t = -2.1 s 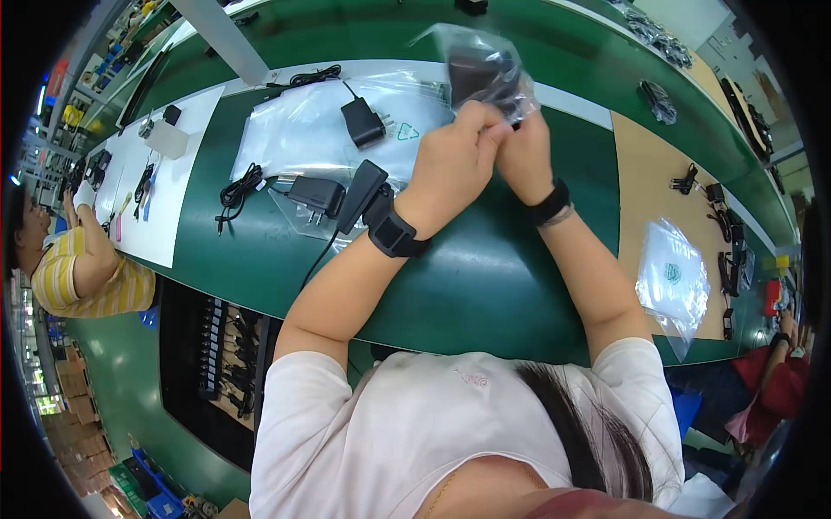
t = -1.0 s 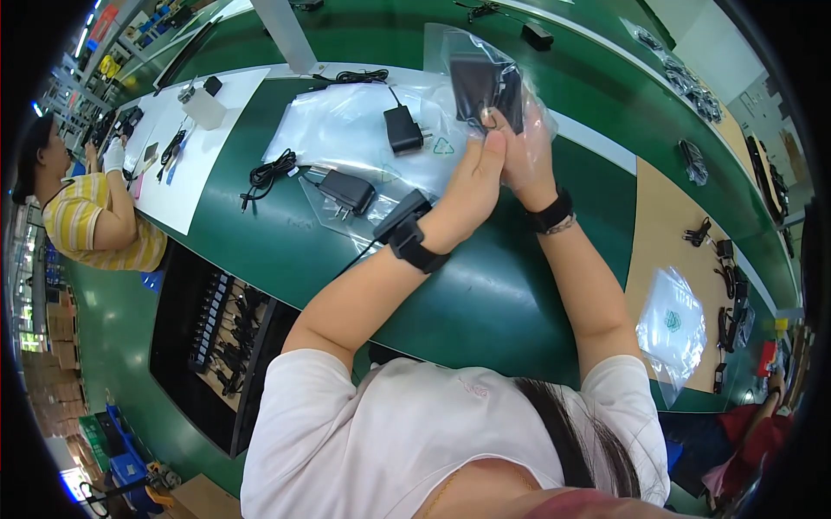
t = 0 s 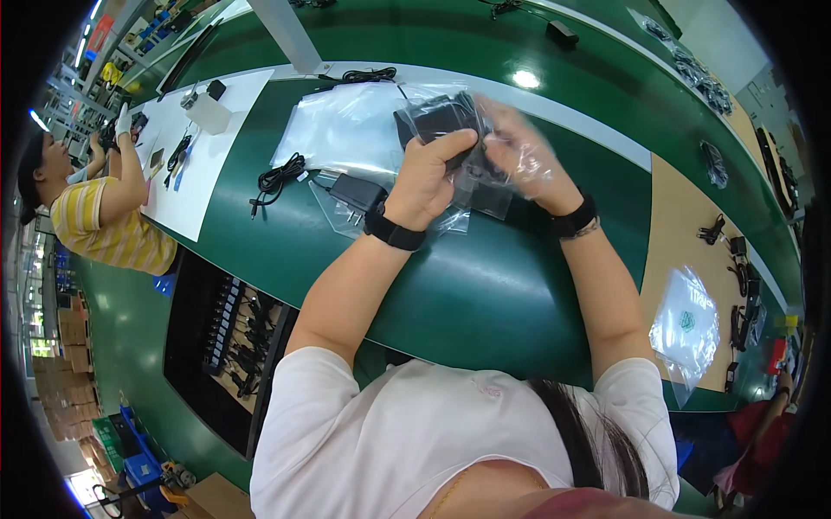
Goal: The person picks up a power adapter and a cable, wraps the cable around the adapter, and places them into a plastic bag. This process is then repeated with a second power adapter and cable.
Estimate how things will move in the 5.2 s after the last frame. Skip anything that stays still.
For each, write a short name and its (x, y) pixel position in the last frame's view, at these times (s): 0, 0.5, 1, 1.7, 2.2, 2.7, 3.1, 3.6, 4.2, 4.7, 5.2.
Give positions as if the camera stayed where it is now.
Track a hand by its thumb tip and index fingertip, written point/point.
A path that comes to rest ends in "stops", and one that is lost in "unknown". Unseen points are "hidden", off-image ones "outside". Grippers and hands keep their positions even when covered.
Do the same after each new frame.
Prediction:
black power adapter with cable: (445, 127) (442, 127) (464, 129) (479, 152) (476, 151) (598, 82) (629, 108) stops
clear plastic bag: (470, 132) (482, 114) (509, 103) (485, 128) (477, 144) (598, 79) (628, 105) stops
black power adapter with cable: (561, 35) (561, 35) (561, 35) (561, 35) (561, 35) (561, 35) (573, 33) outside (741, 73) (516, 178) (321, 65)
left hand: (472, 135)/(473, 122) (460, 131)/(456, 116) (474, 131)/(469, 108) (450, 117)/(458, 127) (436, 118)/(442, 137) (379, 126)/(383, 131) (384, 133)/(392, 134) (333, 119)/(329, 102) (272, 473)/(47, 351) (594, 213)/(584, 104) (265, 50)/(326, 4)
right hand: (488, 136)/(483, 104) (538, 105)/(531, 102) (521, 111)/(492, 107) (511, 122)/(490, 125) (491, 122)/(471, 121) (587, 91)/(588, 79) (599, 50)/(621, 37) (620, 19)/(646, 17) unknown

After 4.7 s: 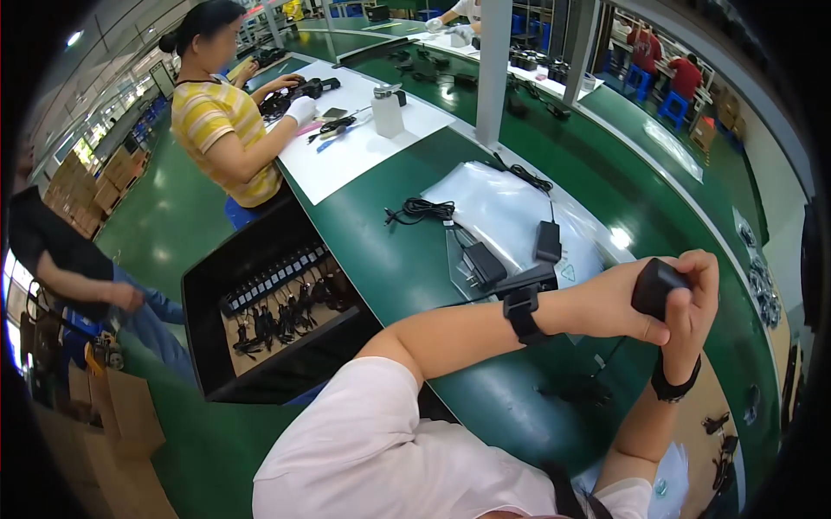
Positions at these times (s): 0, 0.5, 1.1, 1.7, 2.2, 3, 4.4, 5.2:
black power adapter with cable: (660, 288) (592, 162) (696, 249) (686, 245) (665, 232) (667, 251) (707, 300) (667, 298)
clear plastic bag: hidden hidden hidden hidden hidden (609, 301) (588, 275) (593, 275)
left hand: (666, 337)/(684, 271) (556, 129)/(580, 119) (650, 240)/(647, 235) (649, 260)/(646, 231) (642, 253)/(642, 215) (642, 250)/(642, 232) (596, 306)/(583, 301) (605, 272)/(599, 276)
right hand: (674, 294)/(682, 265) (610, 282)/(606, 270) (678, 263)/(663, 229) (657, 259)/(663, 220) (641, 245)/(618, 233) (658, 258)/(647, 221) (661, 273)/(643, 276) (624, 308)/(633, 292)

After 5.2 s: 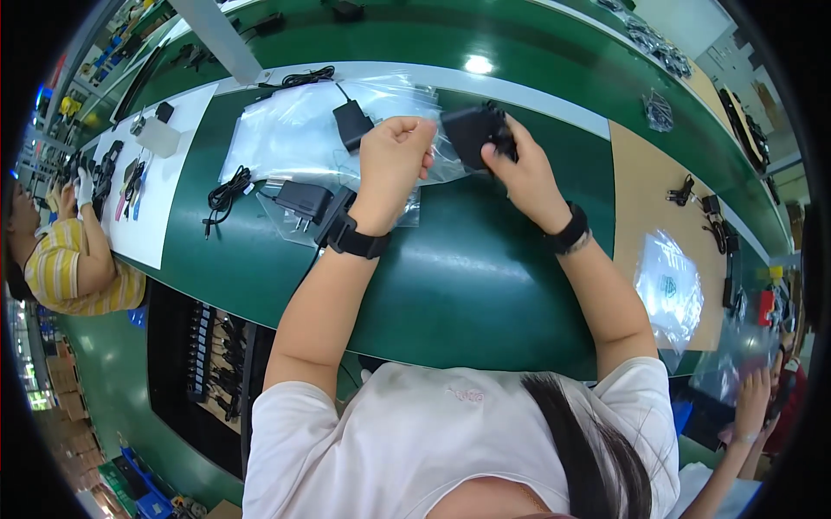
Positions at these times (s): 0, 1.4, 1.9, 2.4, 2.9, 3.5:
black power adapter with cable: (476, 135) (426, 114) (421, 111) (411, 135) (421, 143) (359, 126)
clear plastic bag: (426, 132) (451, 115) (462, 121) (446, 140) (446, 144) (398, 113)
left hand: (434, 122)/(434, 129) (399, 68)/(383, 68) (428, 114)/(440, 105) (432, 147)/(430, 121) (445, 150)/(443, 125) (386, 130)/(372, 106)
right hand: (487, 144)/(490, 120) (441, 122)/(434, 100) (449, 120)/(443, 106) (454, 116)/(448, 119) (447, 123)/(439, 110) (454, 110)/(431, 103)

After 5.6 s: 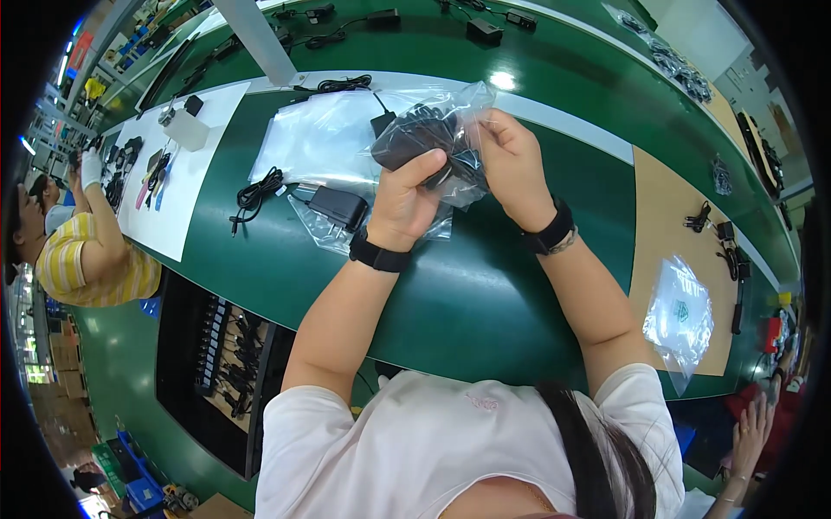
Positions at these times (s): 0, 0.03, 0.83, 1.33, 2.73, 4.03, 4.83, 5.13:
black power adapter with cable: (418, 144) (420, 146) (428, 140) (461, 161) (635, 103) stops
clear plastic bag: (439, 136) (440, 139) (457, 126) (464, 144) (635, 102) stops
black power adapter with cable: (484, 31) (484, 31) (484, 31) (484, 31) (539, 44) (424, 129) (428, 148) (435, 151)
left hand: (442, 154)/(432, 128) (444, 155)/(434, 129) (451, 150)/(424, 112) (449, 148)/(444, 146) (394, 159)/(388, 157) (437, 100)/(421, 75) (454, 155)/(433, 127) (461, 159)/(427, 135)
right hand: (471, 129)/(459, 123) (472, 129)/(460, 125) (485, 114)/(464, 113) (482, 128)/(467, 124) (534, 55)/(543, 30) (503, 106)/(479, 77) (463, 156)/(445, 100) (463, 192)/(443, 108)

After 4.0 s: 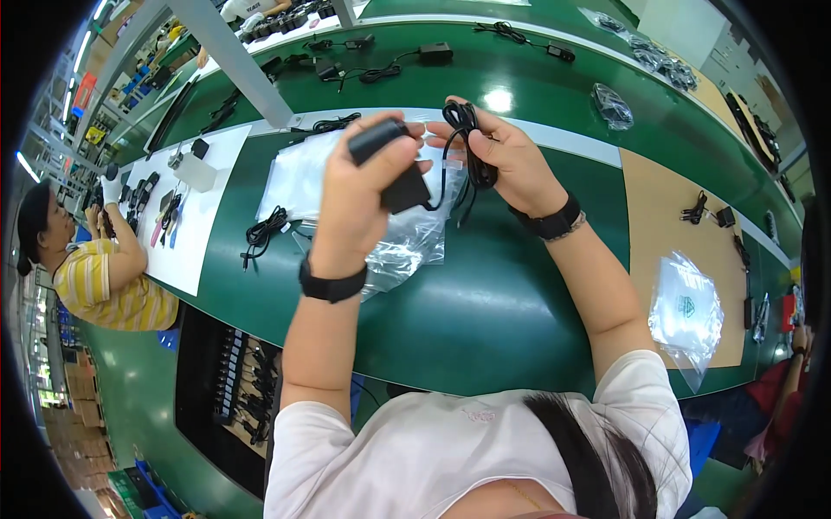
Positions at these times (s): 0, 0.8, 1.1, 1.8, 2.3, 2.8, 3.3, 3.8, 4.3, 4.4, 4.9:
black power adapter with cable: (396, 162) (403, 179) (408, 181) (399, 198) (392, 185) (551, 74) (577, 83) (568, 86) (489, 146) (490, 152) (481, 188)
clear plastic bag: hidden hidden hidden hidden hidden (425, 178) (433, 173) (426, 165) (426, 168) (431, 171) (441, 173)
left hand: (402, 136)/(389, 113) (430, 182)/(411, 158) (439, 185)/(406, 165) (433, 201)/(400, 171) (412, 171)/(384, 159) (455, 166)/(434, 147) (451, 195)/(437, 197) (416, 186)/(409, 193) (435, 199)/(425, 203) (464, 208)/(440, 210) (442, 161)/(441, 180)
right hand: (471, 130)/(449, 105) (442, 181)/(418, 132) (445, 215)/(417, 140) (445, 157)/(421, 172) (435, 191)/(417, 174) (550, 85)/(540, 80) (599, 70)/(578, 66) (619, 92)/(589, 81) (509, 145)/(495, 146) (510, 151)/(491, 156) (489, 212)/(507, 166)

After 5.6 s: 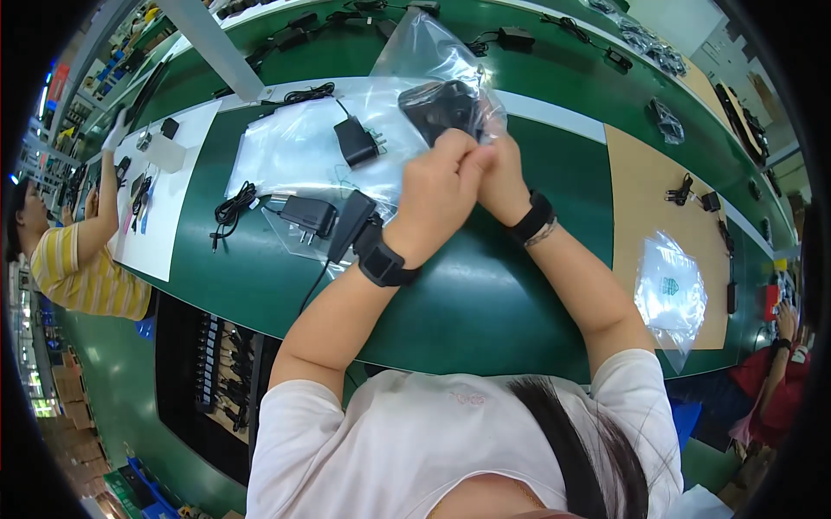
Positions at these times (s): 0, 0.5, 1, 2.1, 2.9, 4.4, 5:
black power adapter with cable: (441, 110) (438, 103) (418, 89) (329, 141) (379, 144) (479, 147) (634, 104)
clear plastic bag: (435, 78) (446, 105) (432, 101) (361, 133) (405, 123) (475, 139) (634, 102)
left hand: (487, 152)/(470, 154) (412, 85)/(379, 70) (426, 124)/(411, 130) (350, 135)/(347, 123) (399, 149)/(388, 128) (378, 128)/(381, 134) (336, 136)/(344, 140)
right hand: (453, 142)/(470, 99) (449, 125)/(447, 93) (431, 122)/(428, 99) (423, 131)/(432, 84) (427, 118)/(404, 119) (498, 125)/(485, 113) (561, 57)/(576, 59)

